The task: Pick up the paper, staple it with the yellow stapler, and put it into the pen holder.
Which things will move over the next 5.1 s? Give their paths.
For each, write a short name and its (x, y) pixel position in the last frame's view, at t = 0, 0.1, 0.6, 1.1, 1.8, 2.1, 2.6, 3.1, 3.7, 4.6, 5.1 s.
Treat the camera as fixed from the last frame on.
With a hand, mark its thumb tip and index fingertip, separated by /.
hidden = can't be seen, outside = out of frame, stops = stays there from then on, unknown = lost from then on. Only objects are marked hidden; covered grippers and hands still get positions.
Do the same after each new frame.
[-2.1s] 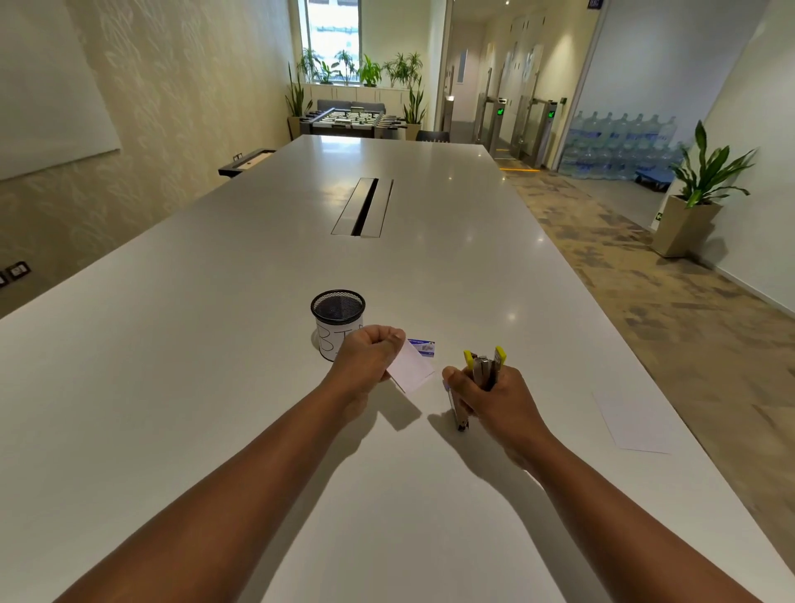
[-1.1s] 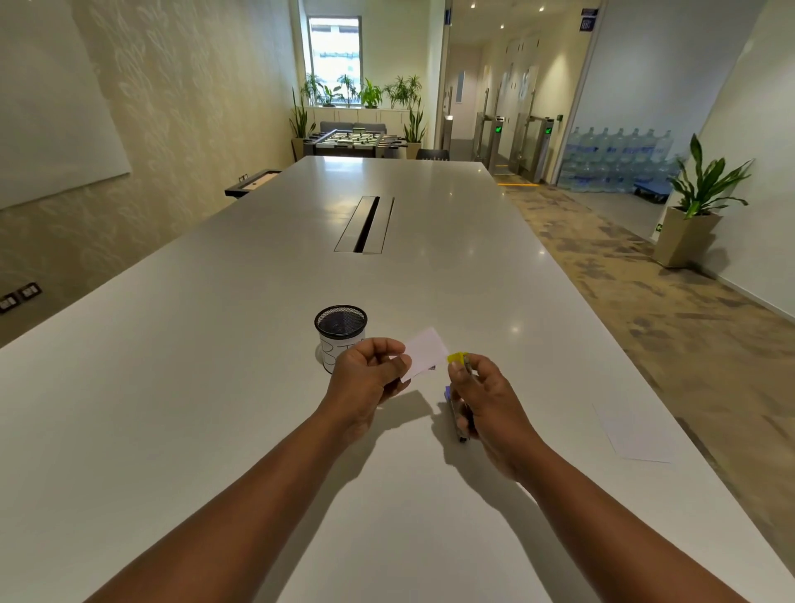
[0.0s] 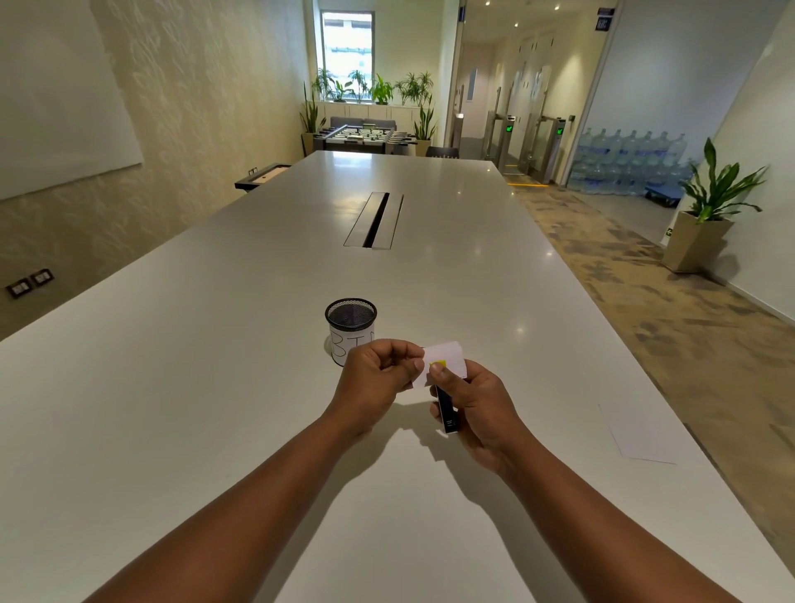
small folded white paper: (442, 359) (441, 360) (443, 362) (430, 349) (438, 346) (440, 346) (447, 342) (466, 321) (441, 322) (448, 325) (449, 323)
yellow-tipped metal stapler: (446, 398) (445, 398) (451, 400) (477, 389) (508, 408) (504, 408) hidden hidden (513, 423) stops
left hand: (419, 364)/(423, 356) (418, 364)/(421, 355) (421, 366)/(425, 357) (410, 349)/(413, 342) (420, 346)/(421, 338) (421, 345)/(423, 338) (433, 329)/(439, 330) (442, 321)/(436, 308) (415, 317)/(426, 307) (424, 320)/(440, 317) (427, 317)/(441, 318)
right hand: (432, 368)/(425, 369) (430, 368)/(423, 369) (434, 368)/(428, 368) (464, 371)/(462, 367) (497, 391)/(523, 405) (490, 394)/(517, 403) (457, 360)/(457, 346) (462, 331)/(466, 321) (466, 324)/(462, 312) (471, 324)/(467, 317) (475, 317)/(469, 316)

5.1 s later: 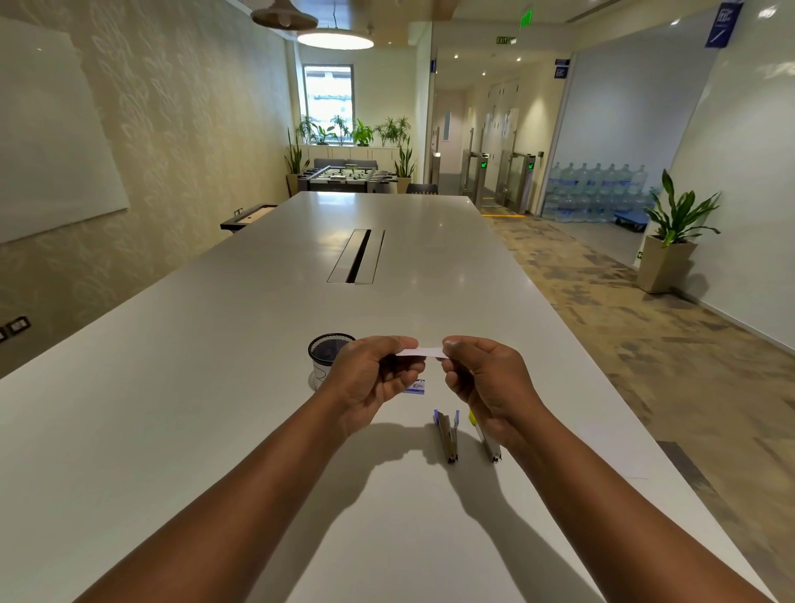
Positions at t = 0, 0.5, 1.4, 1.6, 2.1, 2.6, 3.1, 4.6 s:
small folded white paper: (424, 353) (427, 355) (418, 368) (422, 367) (422, 369) (414, 373) (414, 383) hidden
left hand: (403, 349)/(416, 349) (408, 348)/(413, 350) (415, 358)/(412, 356) (419, 372)/(413, 359) (416, 373)/(411, 362) (404, 379)/(401, 362) (368, 405)/(375, 406) (312, 417)/(314, 425)
right hand: (447, 347)/(442, 346) (447, 352)/(444, 354) (435, 365)/(433, 352) (437, 364)/(435, 353) (435, 366)/(432, 354) (433, 375)/(431, 356) (433, 376)/(427, 369) (411, 368)/(403, 361)

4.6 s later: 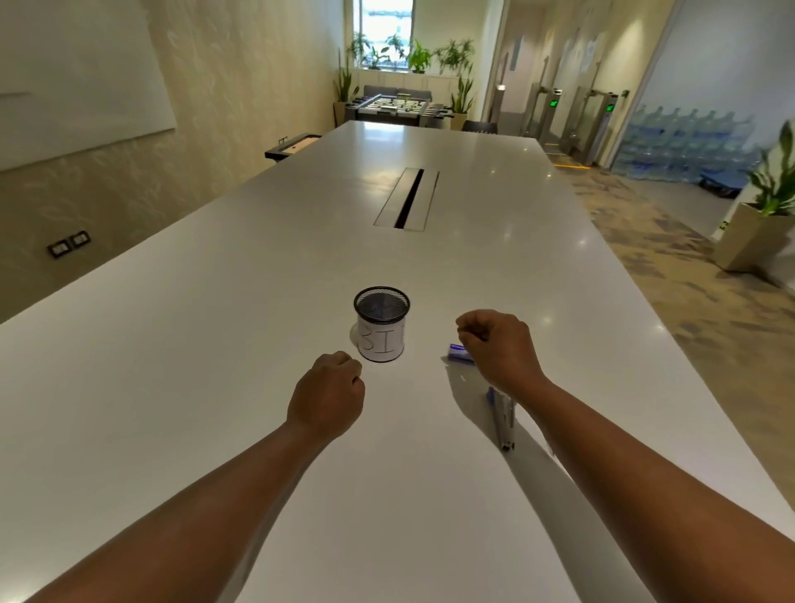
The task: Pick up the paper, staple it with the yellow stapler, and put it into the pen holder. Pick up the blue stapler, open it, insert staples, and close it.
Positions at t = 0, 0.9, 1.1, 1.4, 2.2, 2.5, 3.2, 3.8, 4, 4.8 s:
blue-tipped metal stapler: (503, 418) (493, 412) (473, 400) (482, 403) (481, 420) (478, 426) (468, 417) (466, 434) (464, 445) (463, 448)
left hand: (353, 378)/(354, 386) (458, 417)/(461, 382) (462, 397)/(476, 375) (474, 392)/(482, 393) (463, 375)/(457, 404) (455, 384)/(457, 401) (445, 373)/(437, 362) (455, 389)/(457, 405) (449, 392)/(463, 406) (451, 393)/(464, 387)
right hand: (469, 339)/(461, 330) (505, 426)/(500, 408) (485, 419)/(491, 396) (475, 404)/(467, 397) (503, 383)/(493, 404) (512, 391)/(502, 403) (483, 436)/(481, 429) (465, 443)/(464, 426) (461, 431)/(471, 393) (455, 438)/(462, 401)

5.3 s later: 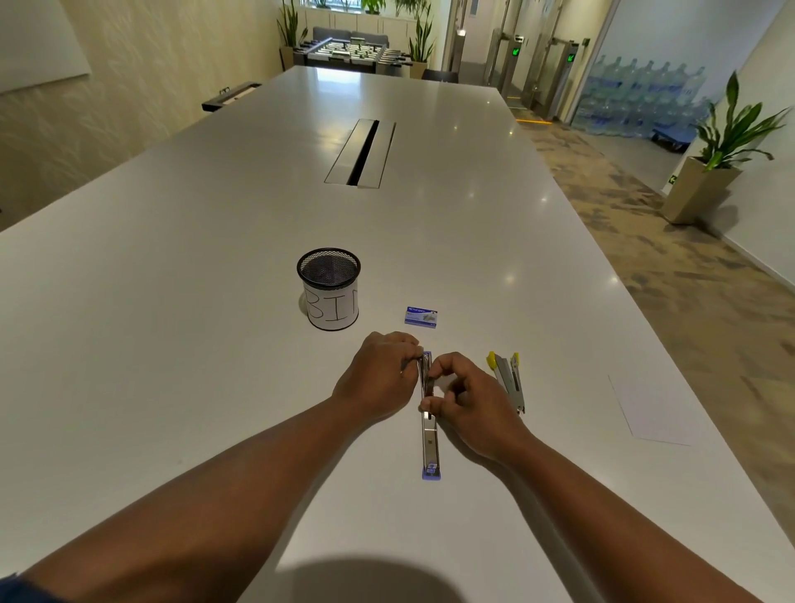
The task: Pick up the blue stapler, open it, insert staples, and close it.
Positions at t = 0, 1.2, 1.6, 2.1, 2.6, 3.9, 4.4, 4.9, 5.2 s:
left hand: (411, 361)/(423, 360) (411, 354)/(424, 331) (403, 328)/(407, 304) (419, 323)/(426, 311) stops
right hand: (424, 404)/(431, 378) (441, 386)/(431, 372) (450, 325)/(449, 308) (436, 335)/(434, 311) (435, 332)/(434, 322) (443, 318)/(448, 323) (445, 314)/(451, 322) (453, 317)/(454, 314) (445, 319)/(445, 319)

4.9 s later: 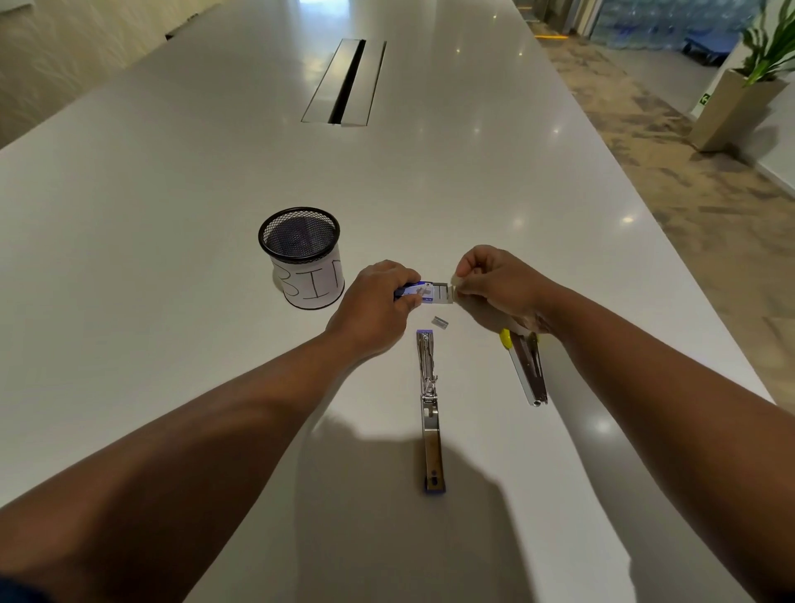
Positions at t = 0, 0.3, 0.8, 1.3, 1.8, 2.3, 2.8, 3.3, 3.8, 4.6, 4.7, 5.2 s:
short strip of silver staples: (440, 322) (440, 322) (440, 322) (440, 322) (437, 321) (435, 314) (427, 326) (429, 348) (427, 350) hidden hidden hidden
left hand: (413, 293)/(417, 280) (414, 294)/(418, 281) (415, 295)/(420, 283) (415, 294)/(421, 282) (412, 295)/(414, 271) (423, 314)/(435, 301) (421, 323)/(422, 332) (424, 347)/(424, 363) (418, 355)/(425, 345) (414, 340)/(418, 342) (414, 340)/(419, 341) (420, 351)/(420, 344)
right hand: (459, 285)/(459, 281) (448, 288)/(448, 288) (439, 290)/(441, 289) (440, 294)/(442, 292) (439, 324)/(449, 321) (447, 323)/(444, 329) (459, 376)/(449, 370) (421, 412)/(446, 411) (420, 413)/(443, 403) (425, 405)/(422, 373) (419, 407)/(421, 387) (410, 415)/(423, 381)

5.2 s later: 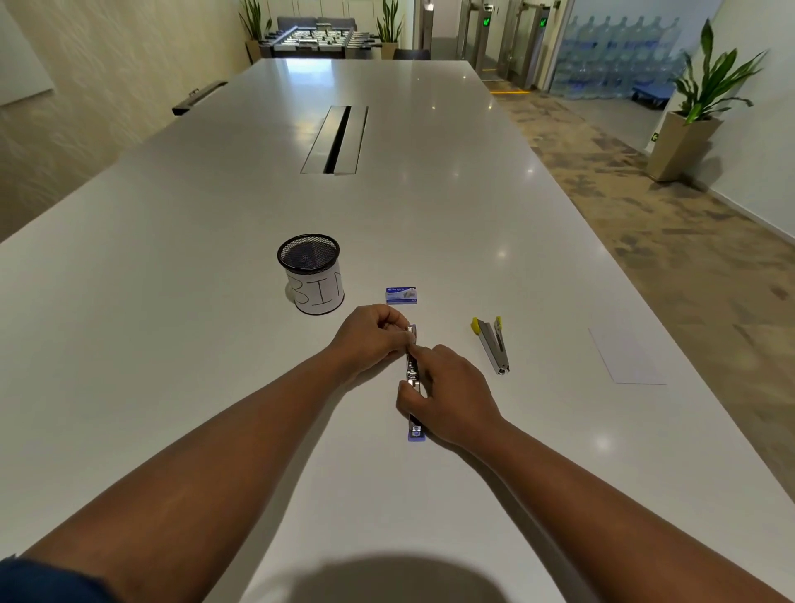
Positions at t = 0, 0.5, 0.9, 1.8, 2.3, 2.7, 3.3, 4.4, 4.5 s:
blue-tipped metal stapler: (414, 379) (423, 368) (413, 359) (417, 350) (407, 360) (411, 365) (410, 367) (407, 363) (406, 361)
left hand: (408, 339)/(407, 333) (414, 329)/(411, 335) (394, 325)/(395, 339) (404, 303)/(416, 334) (398, 316)/(407, 344) (410, 323)/(393, 353) (403, 324)/(394, 351) (394, 317)/(402, 344) (388, 315)/(403, 340)
right hand: (401, 381)/(410, 359) (417, 374)/(426, 321) (441, 347)/(431, 337) (398, 355)/(410, 364) (388, 361)/(417, 383) (395, 363)/(421, 388) (396, 365)/(419, 389) (396, 366)/(415, 379) (396, 366)/(414, 373)

